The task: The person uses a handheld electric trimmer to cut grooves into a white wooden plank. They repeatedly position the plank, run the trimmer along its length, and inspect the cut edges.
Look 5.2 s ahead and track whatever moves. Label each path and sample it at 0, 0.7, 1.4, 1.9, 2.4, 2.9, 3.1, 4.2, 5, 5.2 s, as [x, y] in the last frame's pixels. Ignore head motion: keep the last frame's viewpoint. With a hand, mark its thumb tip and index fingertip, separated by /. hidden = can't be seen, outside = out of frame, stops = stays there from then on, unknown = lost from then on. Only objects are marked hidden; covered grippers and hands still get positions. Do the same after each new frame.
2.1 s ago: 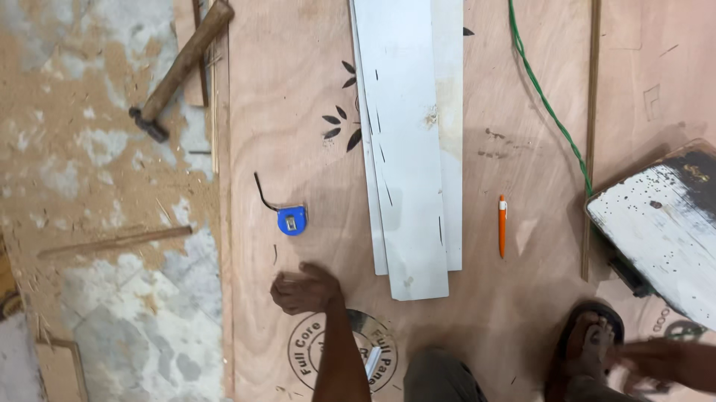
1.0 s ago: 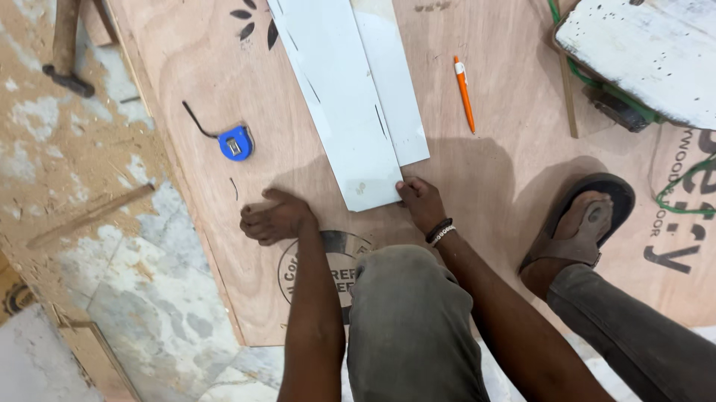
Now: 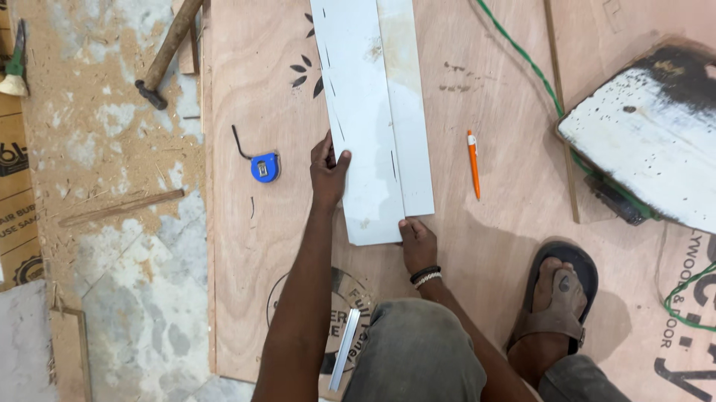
white plank with dashed marks: [358, 112] [363, 129] [365, 153] [365, 149] [378, 91] [377, 39] [377, 27] outside stops
green electric trimmer with base plate: [647, 145] [647, 145] [647, 145] [647, 145] [647, 145] [622, 161] [611, 157] [438, 158] [432, 170] [434, 165]
left hand: [349, 153]/[331, 132] [351, 149]/[332, 125] [351, 150]/[332, 130] [348, 154]/[329, 133] [339, 96]/[322, 90] [340, 81]/[327, 79] [335, 76]/[321, 75] [334, 93]/[320, 91] stops
right hand: [403, 222]/[398, 222] [402, 220]/[397, 224] [402, 217]/[393, 223] [399, 218]/[391, 225] [393, 244]/[390, 246] [523, 229]/[533, 233] [552, 227]/[562, 231] [508, 262]/[473, 264] [473, 286]/[448, 300] [473, 277]/[448, 290]

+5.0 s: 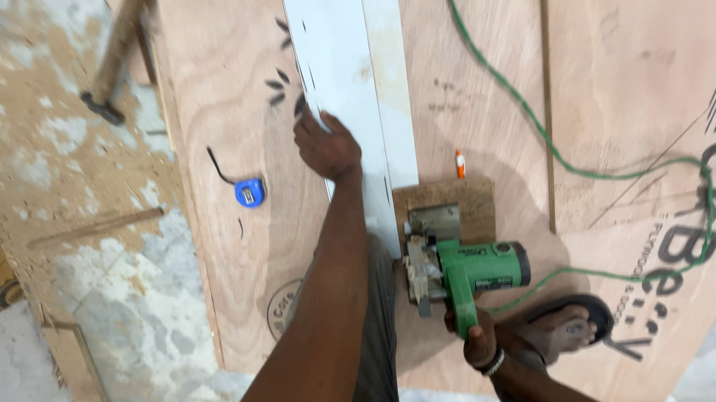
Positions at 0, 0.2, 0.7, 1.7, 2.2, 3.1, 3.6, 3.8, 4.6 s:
green electric trimmer with base plate: [459, 262] [462, 261] [468, 259] [479, 256] [480, 243] [469, 173] [448, 196] [437, 211] [471, 208]
left hand: [323, 110]/[304, 105] [325, 110]/[305, 105] [326, 112]/[307, 107] [327, 115]/[310, 109] [327, 111]/[310, 106] [328, 111]/[308, 105] [328, 115]/[306, 110] [326, 117]/[304, 112] [338, 100]/[312, 71]
right hand: [478, 321]/[451, 319] [478, 312]/[451, 310] [477, 305]/[447, 296] [479, 287]/[450, 282] [481, 277]/[452, 272] [478, 210]/[444, 201] [469, 219]/[438, 201] [467, 224]/[436, 207] [473, 210]/[440, 199]

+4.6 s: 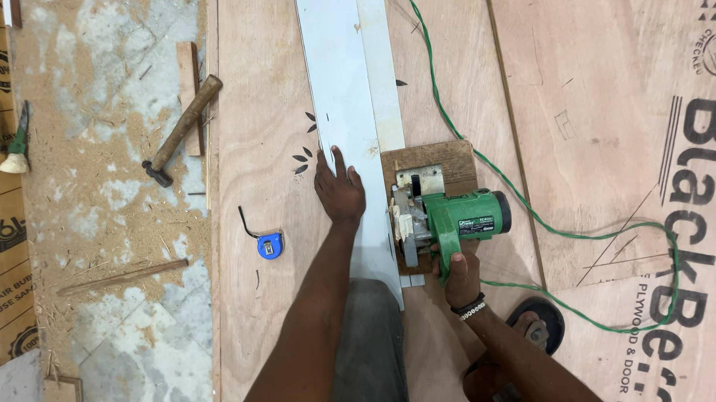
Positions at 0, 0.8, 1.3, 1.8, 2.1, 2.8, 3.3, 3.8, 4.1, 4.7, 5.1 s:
green electric trimmer with base plate: [445, 216] [446, 211] [443, 200] [437, 165] [435, 136] [429, 67] [421, 16] outside outside outside [611, 92]
left hand: [351, 168]/[333, 146] [343, 86]/[327, 68] [342, 85]/[326, 66] [342, 88]/[326, 67] [344, 89]/[326, 69] [345, 89]/[328, 67] [344, 80]/[326, 57] [344, 77]/[328, 55] [344, 72]/[328, 52] [343, 63]/[326, 43] [344, 84]/[327, 63]
right hand: [460, 252]/[434, 249] [460, 243]/[435, 242] [457, 231]/[432, 236] [449, 185]/[424, 195] [448, 148]/[422, 163] [438, 60]/[421, 79] outside/[410, 26] outside outside outside [691, 103]/[671, 90]

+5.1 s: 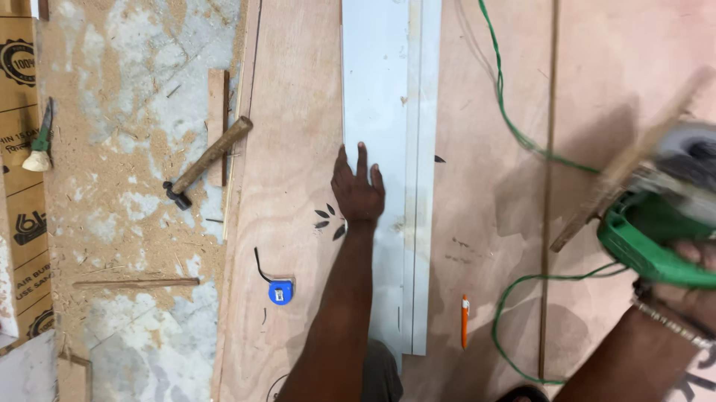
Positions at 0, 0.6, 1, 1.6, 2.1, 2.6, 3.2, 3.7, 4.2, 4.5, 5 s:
white plank with dashed marks: [383, 162] [383, 162] [383, 162] [383, 162] [383, 162] [383, 162] [385, 249] [376, 226] [377, 222] [373, 224] [365, 222]
green electric trimmer with base plate: [660, 201] [667, 258] stops
orange pen: [464, 323] [464, 323] [464, 323] [464, 323] [462, 315] [461, 308] [483, 323] stops
left hand: [375, 166]/[360, 143] [396, 272]/[346, 236] [399, 269]/[348, 230] [402, 274]/[350, 235] [400, 272]/[351, 232] [400, 289]/[348, 255] [379, 283]/[350, 260] [372, 278]/[352, 254] [365, 275]/[352, 254] [366, 279]/[351, 255] [353, 273]/[346, 252]
right hand: outside [643, 341]/[620, 319] [465, 183]/[478, 166] outside [457, 259]/[464, 251] [453, 346]/[463, 339] [408, 350]/[405, 346] [403, 351]/[398, 349] [401, 352]/[399, 349] [394, 356]/[393, 353] [385, 353]/[385, 352]

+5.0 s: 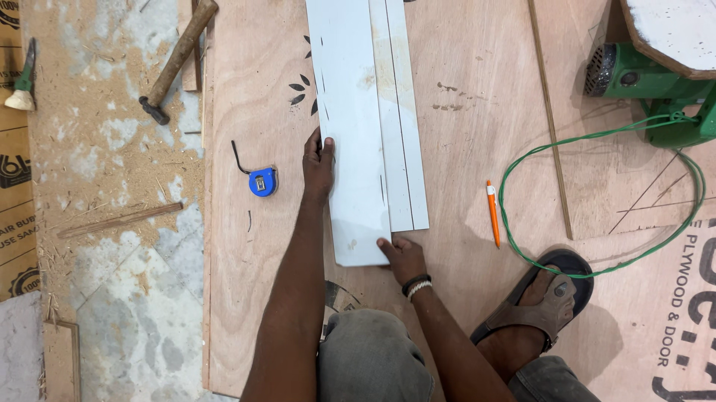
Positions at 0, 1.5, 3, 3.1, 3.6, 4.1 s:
white plank with dashed marks: [349, 125] [328, 117] stops
left hand: [330, 138]/[323, 126] [328, 198]/[302, 177] [329, 224]/[282, 201] stops
right hand: [380, 239]/[382, 246] [422, 247]/[417, 267] [416, 250]/[418, 278] stops

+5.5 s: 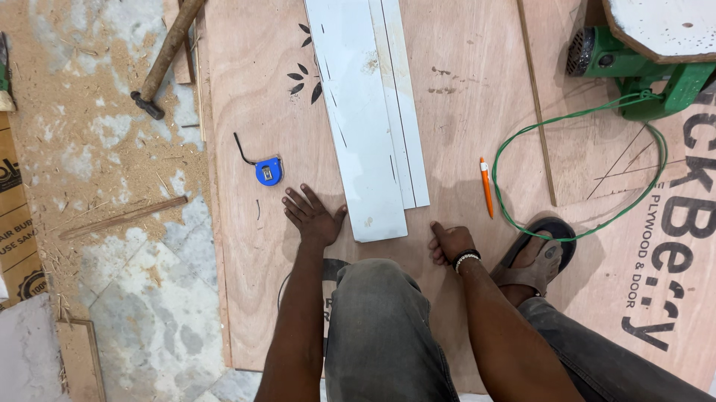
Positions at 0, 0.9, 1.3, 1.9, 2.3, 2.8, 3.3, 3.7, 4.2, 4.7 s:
white plank with dashed marks: [358, 114] [358, 114] [358, 114] [358, 114] [349, 97] [357, 102] [361, 98] [364, 127] [376, 149] [375, 140]
left hand: [347, 206]/[300, 186] [346, 207]/[300, 187] [346, 207]/[300, 187] [344, 207]/[296, 188] [341, 207]/[294, 187] [350, 154]/[327, 137] [353, 154]/[328, 133] [353, 166]/[330, 144] stops

